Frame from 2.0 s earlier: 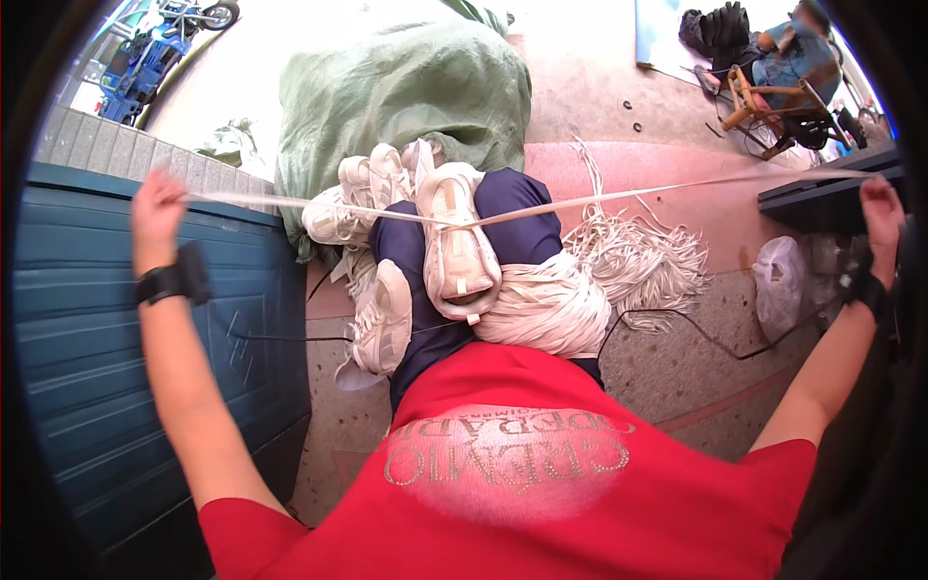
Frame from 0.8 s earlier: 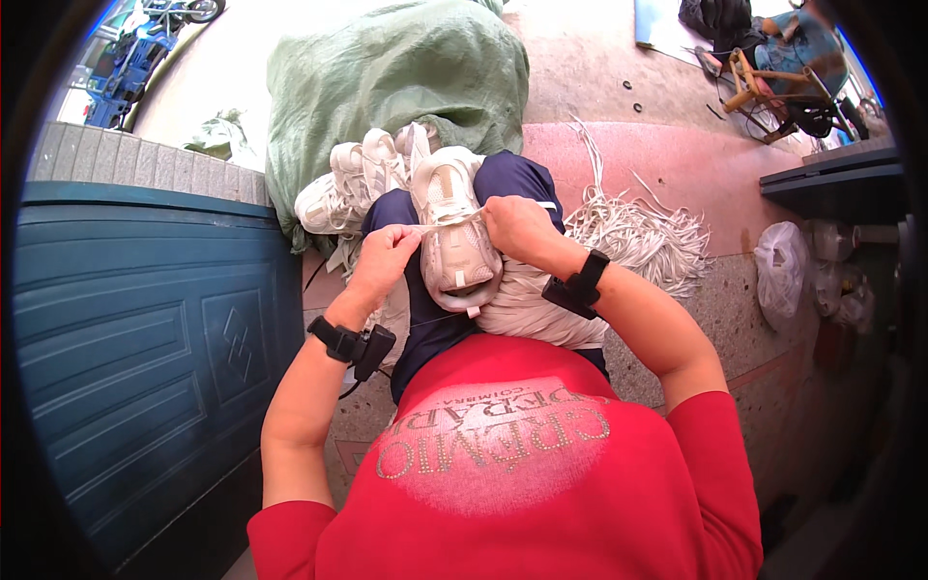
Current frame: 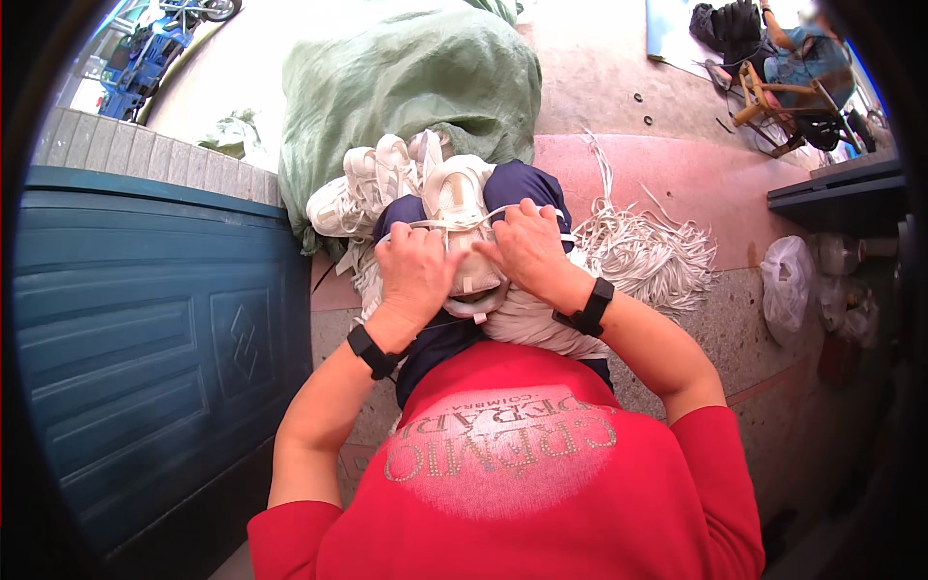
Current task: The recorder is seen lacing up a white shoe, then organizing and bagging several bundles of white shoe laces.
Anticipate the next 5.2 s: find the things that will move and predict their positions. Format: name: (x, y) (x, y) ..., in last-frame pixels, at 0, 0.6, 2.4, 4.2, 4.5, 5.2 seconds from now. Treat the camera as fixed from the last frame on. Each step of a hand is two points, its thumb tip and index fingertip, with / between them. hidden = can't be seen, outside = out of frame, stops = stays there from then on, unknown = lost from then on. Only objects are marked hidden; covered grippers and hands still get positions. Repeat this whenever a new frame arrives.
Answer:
white shoelace: (461, 223) (483, 214) (500, 242) (539, 224) (479, 226) (463, 233)
left hand: (449, 251)/(437, 238) (466, 218)/(464, 208) (455, 231)/(452, 224) (534, 220)/(537, 212) (377, 142)/(377, 152) (348, 215)/(352, 221)

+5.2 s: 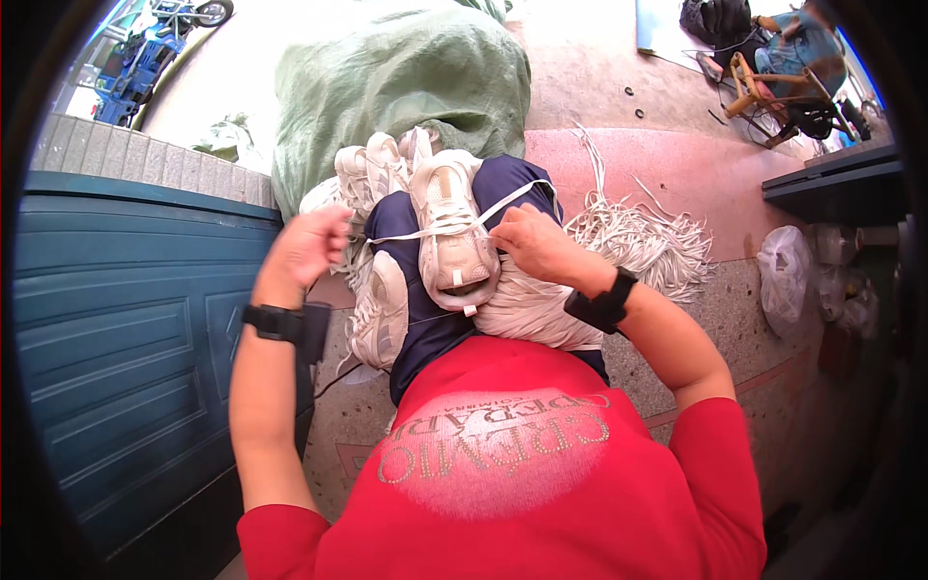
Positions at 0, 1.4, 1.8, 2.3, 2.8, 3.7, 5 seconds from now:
white shoelace: (452, 226) (453, 224) (456, 222) (457, 202) (474, 222) (452, 217) (453, 228)
left hand: (337, 211)/(341, 217) (435, 246)/(424, 241) (441, 242)/(437, 231) (449, 207)/(442, 206) (436, 205)/(436, 198) (423, 229)/(421, 232) (314, 138)/(321, 159)
right hand: (498, 243)/(497, 246) (482, 243)/(495, 234) (486, 236)/(487, 232) (469, 232)/(467, 227) unknown

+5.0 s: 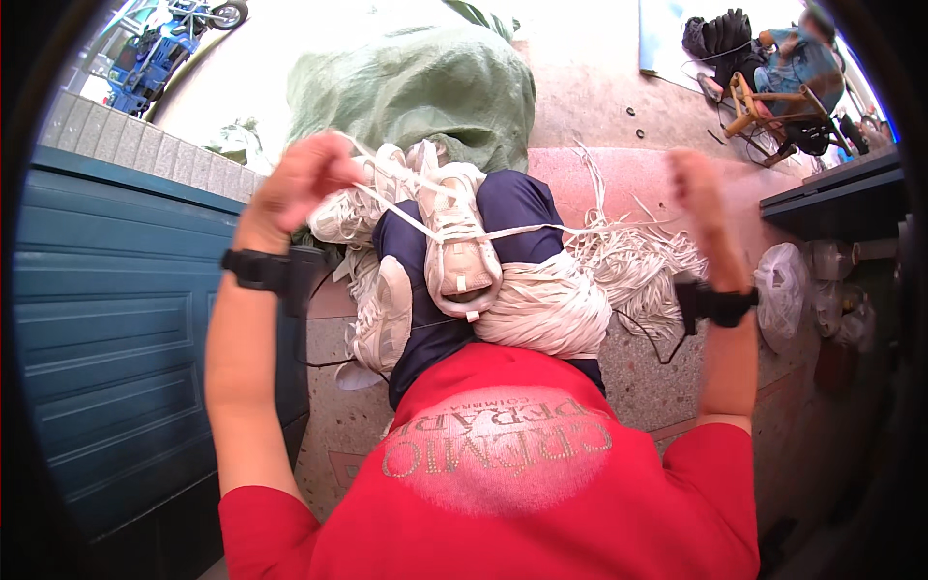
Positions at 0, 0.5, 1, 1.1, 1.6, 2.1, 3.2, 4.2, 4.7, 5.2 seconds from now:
left hand: (331, 141)/(336, 161) (197, 179)/(201, 169) (446, 250)/(446, 247) (444, 255)/(443, 254) (449, 254)/(441, 249) (402, 219)/(392, 220) (436, 240)/(430, 246) (458, 244)/(455, 254) (452, 238)/(450, 249) (188, 219)/(193, 213)
right hand: (680, 155)/(671, 162) (476, 244)/(479, 244) (468, 249)/(474, 247) (470, 248)/(474, 246) (471, 242)/(459, 223) (474, 248)/(474, 232) (480, 213)/(475, 223) (456, 186)/(448, 157) (474, 244)/(471, 232) (749, 232)/(749, 228)

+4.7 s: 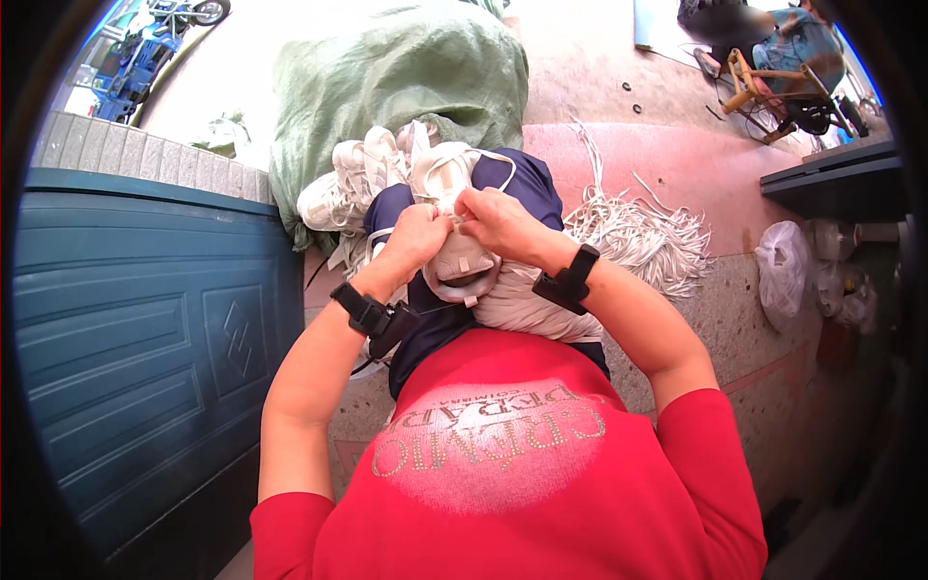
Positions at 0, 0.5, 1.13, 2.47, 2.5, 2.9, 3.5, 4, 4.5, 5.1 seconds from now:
white shoelace: (450, 207) (455, 222) (445, 216) (473, 203) (472, 203) (470, 205) (451, 218) stops
left hand: (447, 221)/(445, 233) (175, 220)/(180, 213) (337, 201)/(345, 206) (470, 214)/(470, 201) (468, 214)/(468, 201) (459, 220)/(463, 208) (178, 125)/(188, 114) (255, 195)/(260, 173) (413, 249)/(421, 249) (415, 248)/(420, 251)
right hand: (469, 226)/(465, 214) (752, 210)/(752, 206) (478, 216)/(465, 200) (467, 199)/(464, 189) (467, 201)/(463, 191) (466, 216)/(459, 209) (469, 218)/(461, 203) (500, 215)/(498, 206) (496, 222)/(500, 226) (487, 223)/(489, 218)

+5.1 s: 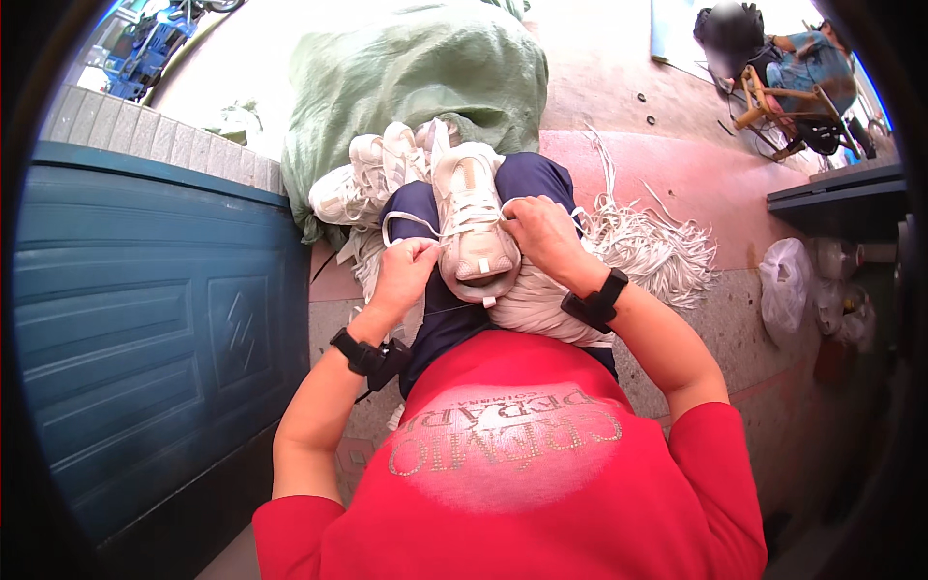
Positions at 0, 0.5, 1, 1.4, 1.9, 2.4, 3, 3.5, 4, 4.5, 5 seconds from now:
white shoelace: (471, 217) (475, 215) (475, 217) (496, 217) (479, 209) (486, 222) (468, 212) (478, 221) (528, 220) (481, 221) (478, 221)
left hand: (434, 247)/(438, 250) (444, 233)/(440, 232) (453, 247)/(444, 241) (513, 194)/(508, 175) (492, 176)/(490, 165) (469, 192)/(472, 182) (432, 226)/(432, 227) (433, 217)/(430, 215) (519, 235)/(527, 227) (228, 164)/(237, 167) (431, 239)/(437, 232)
right hand: (508, 225)/(509, 220) (506, 225)/(518, 223) (505, 243)/(517, 240) (506, 239)/(510, 238) (503, 240)/(502, 234) unknown

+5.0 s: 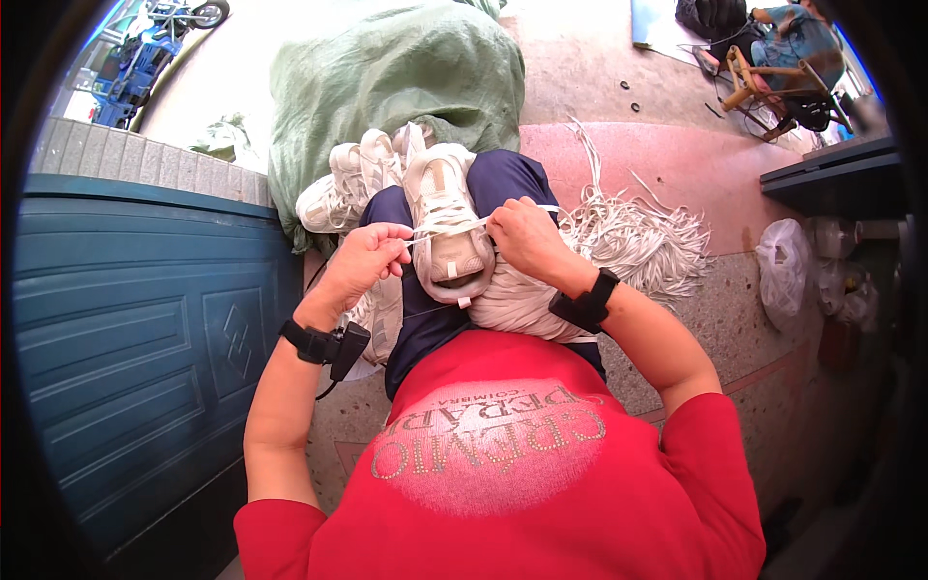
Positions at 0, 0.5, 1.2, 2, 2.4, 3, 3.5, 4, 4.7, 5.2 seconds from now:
white shoelace: (450, 222) (445, 220) (448, 217) (458, 214) (452, 210) (451, 226) (486, 236) (484, 228) (447, 219) (445, 219)
left hand: (403, 244)/(410, 236) (406, 245)/(403, 247) (426, 248)/(419, 242) (440, 224)/(434, 221) (459, 206)/(456, 202) (425, 220)/(425, 212) (453, 217)/(453, 213) (481, 206)/(467, 211) (430, 231)/(419, 229) (400, 260)/(397, 256)
right hand: (494, 227)/(499, 231) (489, 237)/(488, 233) (487, 231)/(490, 230) (481, 244)/(483, 240) (473, 230)/(469, 222) (630, 36)/(602, 47) (539, 123)/(517, 132) outside (468, 239)/(480, 250) (442, 249)/(448, 257)

